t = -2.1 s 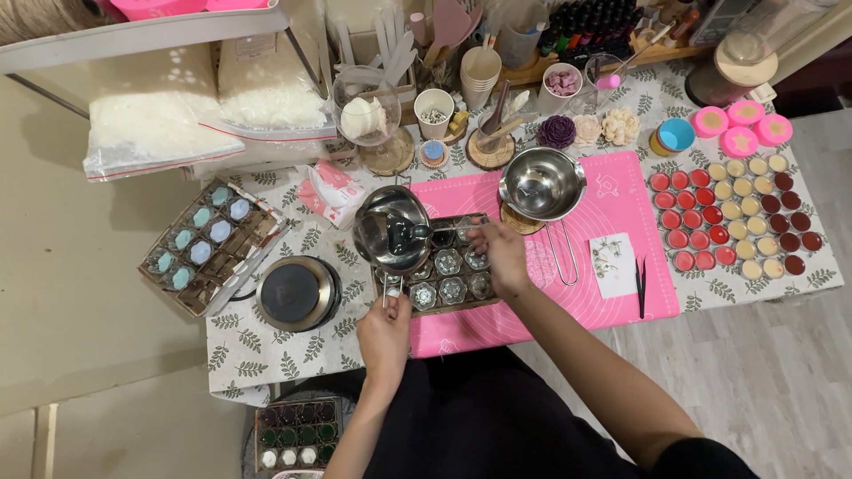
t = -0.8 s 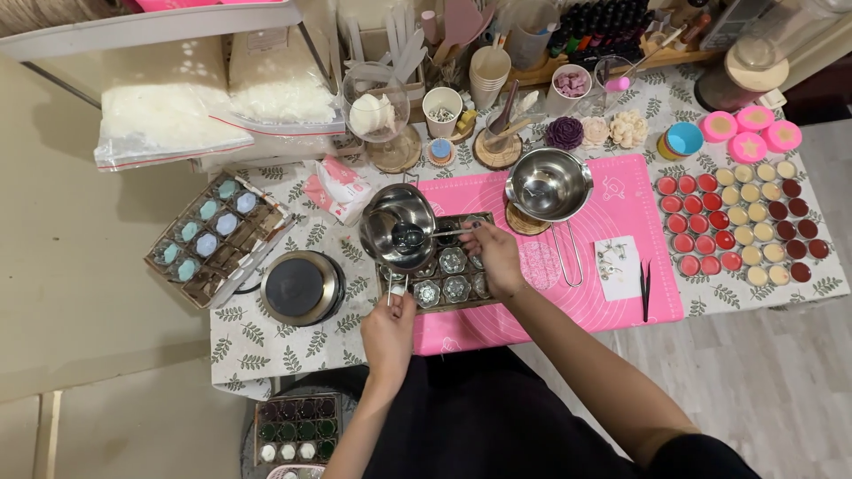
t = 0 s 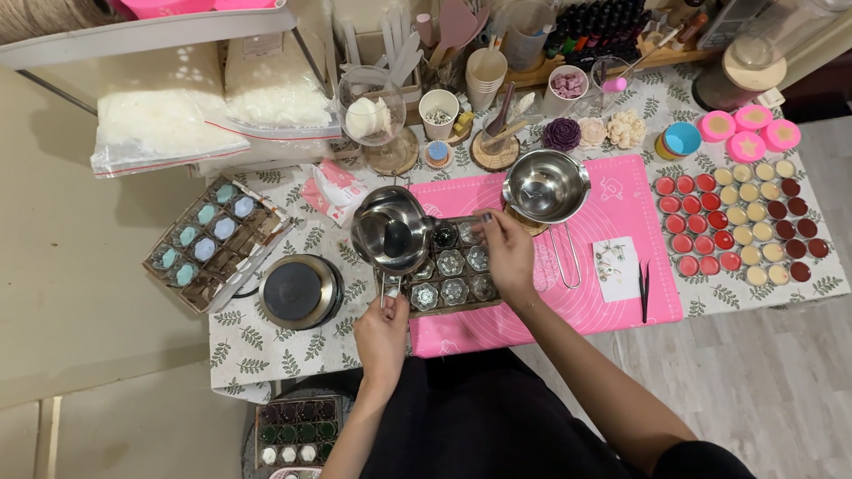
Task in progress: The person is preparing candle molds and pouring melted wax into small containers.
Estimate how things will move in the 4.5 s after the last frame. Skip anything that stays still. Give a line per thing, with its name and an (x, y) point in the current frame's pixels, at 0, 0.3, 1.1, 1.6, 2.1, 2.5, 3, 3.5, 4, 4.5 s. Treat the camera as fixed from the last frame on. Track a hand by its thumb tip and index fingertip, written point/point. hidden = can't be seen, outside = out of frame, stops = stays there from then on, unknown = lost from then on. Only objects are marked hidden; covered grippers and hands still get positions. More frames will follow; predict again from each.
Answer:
steel wax melting pot with wire handle: (390, 229) (414, 225) (423, 222) (426, 223) (427, 225) (421, 222) (425, 224) (435, 223) (427, 222) (428, 222)
long metal spoon: (463, 224) (455, 222) (506, 232) (487, 224) (462, 237) (502, 228) (485, 222) (466, 235) (501, 226) (488, 219)
left hand: (400, 296)/(400, 312) (416, 294)/(414, 307) (431, 291)/(428, 304) stops
right hand: (487, 220)/(475, 213) (477, 220)/(466, 215) (543, 233)/(530, 230) (519, 226)/(507, 219) (495, 234)/(482, 232) (538, 228)/(524, 226) (516, 222)/(504, 215) (499, 231)/(487, 228) (538, 226)/(525, 223) (525, 217)/(511, 213)

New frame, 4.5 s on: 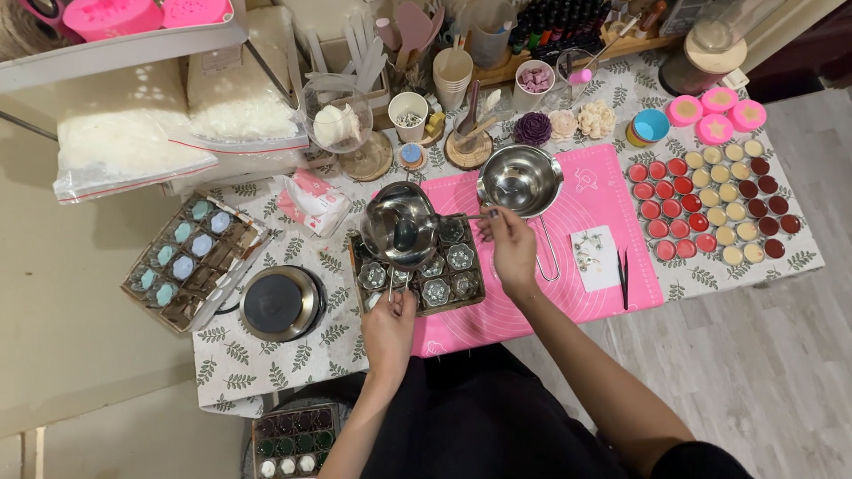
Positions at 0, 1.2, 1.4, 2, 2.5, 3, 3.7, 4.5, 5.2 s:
long metal spoon: (459, 218) (472, 228) (460, 220) (442, 231) (473, 224) (440, 212) (465, 220) (441, 215) (473, 224)
right hand: (495, 214)/(482, 211) (493, 230)/(486, 222) (492, 219)/(482, 212) (476, 225)/(463, 225) (502, 221)/(493, 216) (466, 208)/(454, 205) (504, 216)/(491, 214) (465, 213)/(454, 208) (507, 221)/(494, 219)

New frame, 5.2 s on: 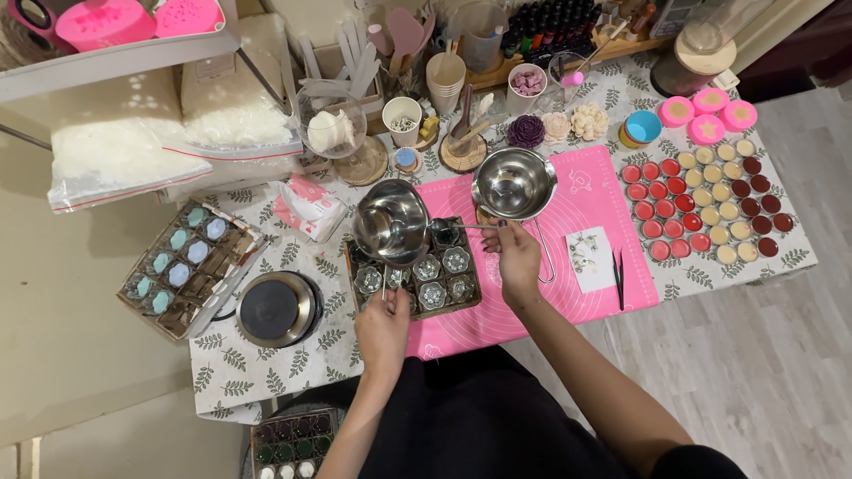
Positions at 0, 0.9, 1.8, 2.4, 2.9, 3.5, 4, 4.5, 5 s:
steel wax melting pot with wire handle: (391, 222) (402, 224) (386, 225) (396, 230) (391, 226) (392, 227) (397, 228) (392, 228) (419, 215)
long metal spoon: (469, 226) (442, 221) (466, 229) (437, 237) (472, 223) (436, 217) (433, 244) (468, 232) (472, 246)
left hand: (401, 292)/(400, 306) (406, 294)/(403, 304) (395, 293)/(394, 307) (401, 297)/(398, 309) (400, 296)/(397, 309) (399, 296)/(397, 309) (401, 297)/(397, 306) (397, 296)/(394, 308) (412, 283)/(404, 281)
right hand: (502, 223)/(489, 221) (469, 218)/(457, 216) (486, 232)/(479, 224) (463, 230)/(452, 229) (507, 217)/(494, 215) (461, 213)/(450, 210) (463, 238)/(451, 238) (489, 237)/(481, 230) (490, 265)/(484, 248)

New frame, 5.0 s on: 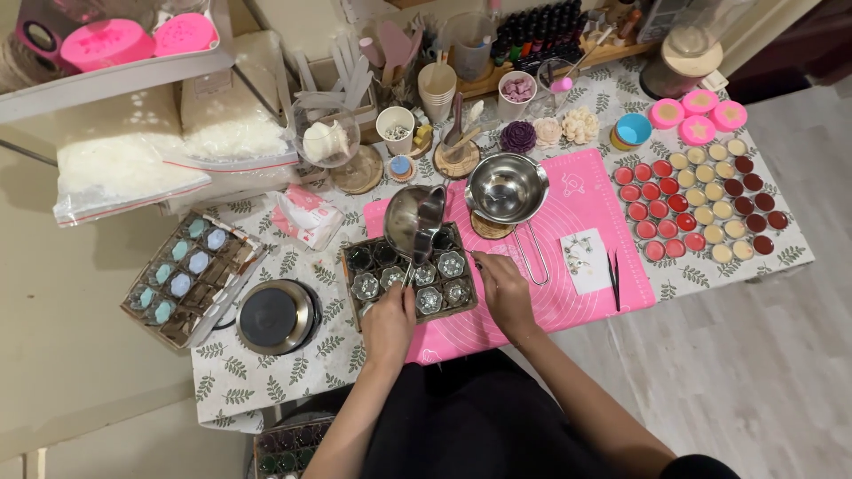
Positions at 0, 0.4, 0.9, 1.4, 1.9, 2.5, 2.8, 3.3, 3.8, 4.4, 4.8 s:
steel wax melting pot with wire handle: (414, 222) (431, 221) (436, 225) (423, 226) (356, 287) (346, 297) (328, 295) stops
long metal spoon: (466, 251) (470, 254) (472, 257) (467, 249) (478, 261) (469, 253) (465, 249) (476, 266) (472, 246) (404, 221) (369, 229)
white paper tissue: hidden hidden hidden hidden hidden hidden hidden (274, 184) (281, 179) (396, 232) (394, 250)
left hand: (408, 289)/(400, 287) (413, 290)/(406, 292) (414, 293)/(406, 290) (406, 292)/(398, 288) (348, 340)/(378, 357) (351, 344)/(356, 341) (296, 294)/(277, 281) (276, 186)/(268, 189) (255, 176)/(250, 178) (372, 256)/(387, 244) (398, 273)/(404, 263)
right hand: (484, 270)/(477, 253) (486, 274)/(481, 257) (487, 275)/(482, 259) (489, 263)/(482, 249) (513, 272)/(500, 266) (498, 265)/(486, 256) (496, 276)/(488, 263) (500, 300)/(491, 288) (493, 273)/(482, 269) (429, 268)/(419, 257) (419, 282)/(405, 270)

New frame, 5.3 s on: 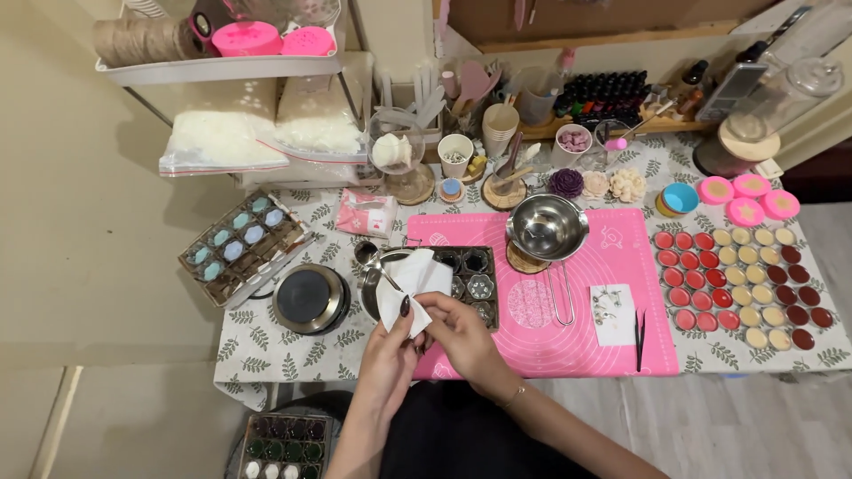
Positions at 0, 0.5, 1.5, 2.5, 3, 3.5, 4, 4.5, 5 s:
long metal spoon: (389, 277) (389, 277) (421, 283) (436, 321) (454, 312) (432, 312) (452, 326) (450, 328) (487, 279)
white paper tissue: (411, 287) (413, 284) (386, 280) (384, 286) (330, 283) (400, 284) (418, 299) (408, 298) (391, 292)
left hand: (406, 311)/(418, 308) (401, 290)/(409, 282) (396, 304)/(395, 278) (387, 290)/(392, 281) (334, 290)/(346, 283) (378, 294)/(399, 282) (411, 313)/(406, 282) (407, 301)/(406, 290) (384, 299)/(386, 286)
right hand: (423, 324)/(408, 307) (433, 321)/(426, 307) (455, 329)/(447, 311) (457, 339)/(444, 323) (476, 337)/(463, 324) (464, 349)/(448, 343) (481, 347)/(469, 334) (477, 342)/(462, 330) (533, 311)/(517, 299)

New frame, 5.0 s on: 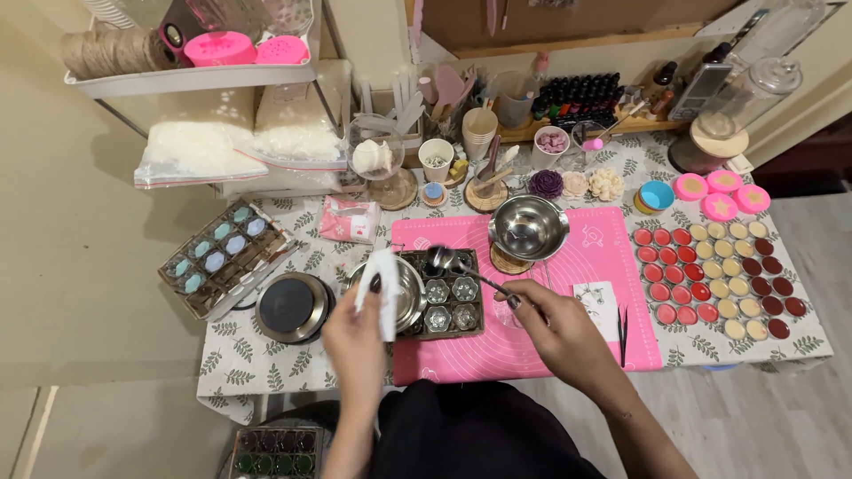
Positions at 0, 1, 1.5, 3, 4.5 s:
steel wax melting pot with wire handle: (397, 294) (397, 294) (397, 294) (278, 261) (247, 281)
long metal spoon: (474, 274) (438, 299) (508, 171) hidden hidden
white paper tissue: (379, 289) (421, 270) (313, 283) (492, 290) (285, 304)
left hand: (372, 295)/(374, 283) (430, 288)/(443, 280) (318, 297)/(324, 289) (280, 332)/(332, 342) (264, 350)/(291, 396)
right hand: (519, 305)/(504, 293) (450, 313)/(443, 307) (523, 182)/(524, 184) (508, 290)/(493, 284) (313, 324)/(306, 309)

